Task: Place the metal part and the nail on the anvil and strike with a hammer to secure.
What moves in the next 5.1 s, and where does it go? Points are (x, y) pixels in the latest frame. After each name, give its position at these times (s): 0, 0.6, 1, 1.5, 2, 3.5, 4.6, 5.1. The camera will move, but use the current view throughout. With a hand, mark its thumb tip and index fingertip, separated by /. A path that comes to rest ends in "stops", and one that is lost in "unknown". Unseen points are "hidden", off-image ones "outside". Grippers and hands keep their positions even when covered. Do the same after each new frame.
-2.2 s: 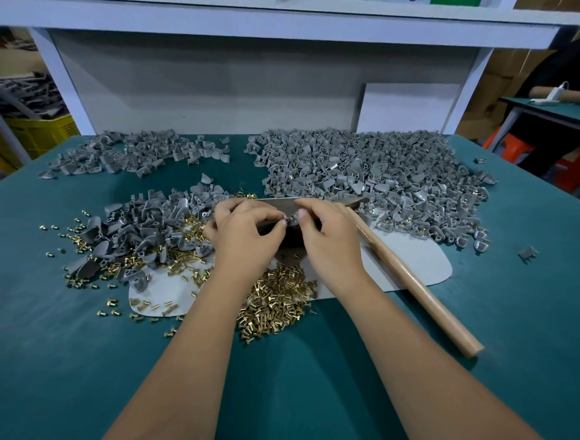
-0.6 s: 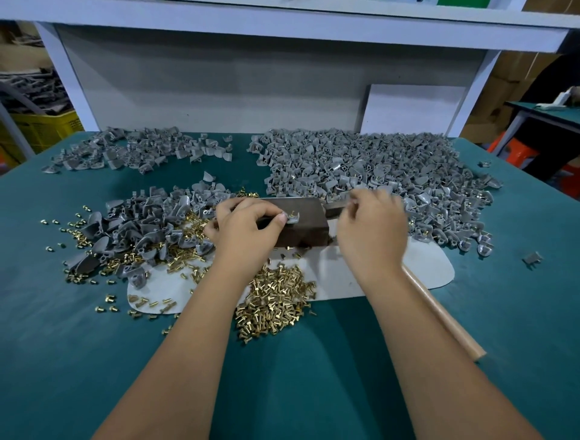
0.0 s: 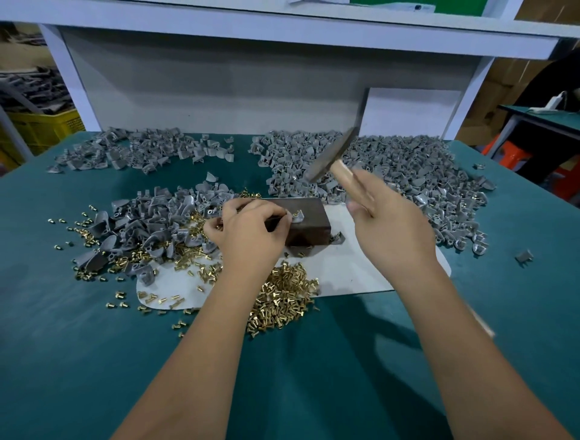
wooden-handled hammer: (390, 222) (388, 247) (396, 242) (396, 245) (390, 251) (370, 259) (388, 248) (401, 268)
right hand: (353, 201)/(351, 171) (338, 215)/(321, 175) (346, 207)/(333, 166) (340, 209)/(324, 165) (340, 219)/(324, 177) (332, 226)/(330, 198) (353, 211)/(354, 185) (340, 210)/(344, 207)

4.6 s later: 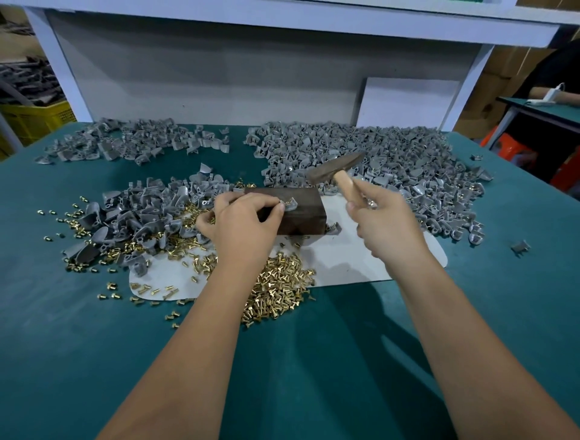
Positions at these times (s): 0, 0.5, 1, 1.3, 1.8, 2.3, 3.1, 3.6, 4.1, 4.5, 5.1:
wooden-handled hammer: (385, 238) (398, 257) (400, 264) (400, 264) (400, 264) (397, 255) (390, 229) (382, 231) (383, 231) (381, 236) (375, 224)
right hand: (350, 201)/(351, 174) (337, 199)/(341, 197) (293, 196)/(290, 196) (291, 199)/(287, 201) (294, 198)/(289, 202) (362, 203)/(372, 214) (332, 186)/(322, 147) (328, 189)/(317, 149) (328, 192)/(317, 153) (323, 197)/(304, 160) (333, 180)/(324, 143)

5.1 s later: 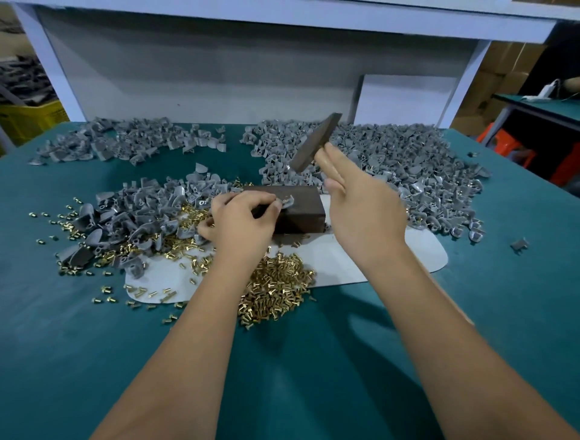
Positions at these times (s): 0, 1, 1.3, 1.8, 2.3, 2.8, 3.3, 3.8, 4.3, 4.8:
wooden-handled hammer: (376, 222) (401, 253) (399, 252) (400, 263) (400, 263) (400, 263) (402, 248) (372, 251) (373, 237) (364, 249)
right hand: (332, 178)/(323, 141) (359, 215)/(362, 218) (355, 215)/(361, 216) (291, 196)/(288, 198) (291, 195)/(290, 200) (295, 196)/(293, 197) (364, 217)/(370, 214) (338, 214)/(323, 178) (345, 202)/(334, 168) (327, 217)/(313, 185)

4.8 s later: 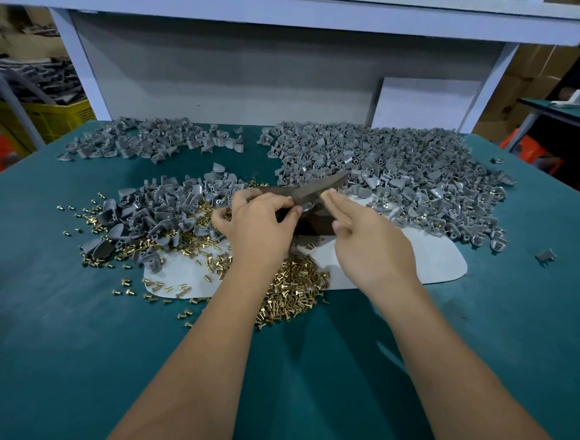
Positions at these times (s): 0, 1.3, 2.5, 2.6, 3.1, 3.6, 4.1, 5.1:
wooden-handled hammer: (381, 254) (415, 255) (412, 264) stops
small gray metal part: (306, 206) (303, 195) (316, 191) (316, 192) (318, 195) hidden hidden hidden
left hand: (296, 200)/(293, 199) (293, 193)/(296, 196) (312, 199)/(316, 180) (316, 199)/(317, 180) (318, 206)/(319, 185) (286, 187)/(296, 178) (222, 208)/(211, 174) (238, 178)/(237, 171)
right hand: (343, 221)/(330, 188) (378, 216)/(373, 215) (323, 195)/(322, 189) (325, 194)/(323, 190) (323, 197)/(322, 193) (352, 145)/(384, 128) (313, 207)/(317, 184) (243, 253)/(247, 249)

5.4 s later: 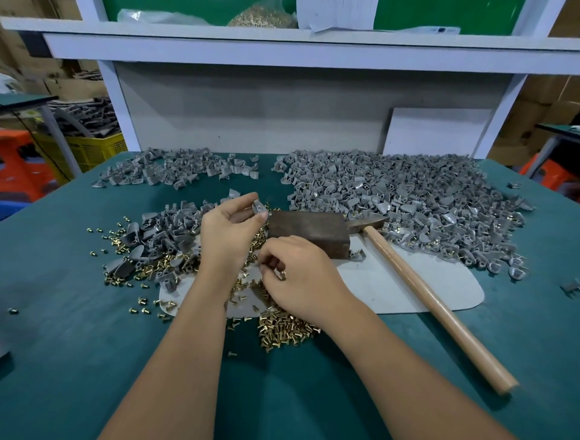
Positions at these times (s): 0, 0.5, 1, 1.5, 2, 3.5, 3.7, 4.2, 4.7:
small gray metal part: (259, 208) (301, 223) (309, 229) stops
small brass nail: (281, 275) (328, 222) (313, 226) stops
left hand: (266, 213)/(257, 194) (311, 226)/(299, 215) (305, 226)/(307, 221) (305, 224)/(309, 215) (305, 226)/(309, 219) (306, 225)/(311, 217) (305, 226)/(309, 219) stops
right hand: (262, 266)/(262, 264) (327, 221)/(324, 216) (314, 221)/(309, 221) (310, 224)/(307, 224) (312, 224)/(309, 227) (308, 222)/(308, 230) (308, 222)/(309, 231) (316, 221)/(308, 225) (310, 222)/(307, 228)

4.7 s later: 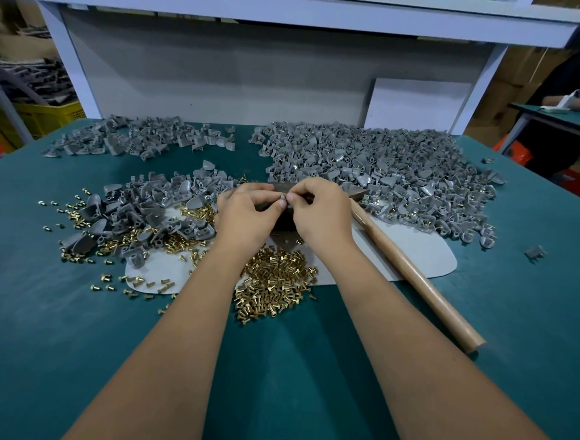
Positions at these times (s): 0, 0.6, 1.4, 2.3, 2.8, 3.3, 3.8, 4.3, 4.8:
wooden-handled hammer: (401, 261) (401, 261) (401, 261) (401, 261) (401, 261) (403, 258) (406, 216) (403, 201) (397, 206)
right hand: (289, 192)/(286, 198) (292, 195)/(287, 201) (293, 187)/(285, 188) (293, 195)/(289, 200) (293, 194)/(287, 199) (357, 216)/(374, 220) (362, 180)/(364, 156) (341, 174)/(329, 132) (333, 192)/(311, 149)

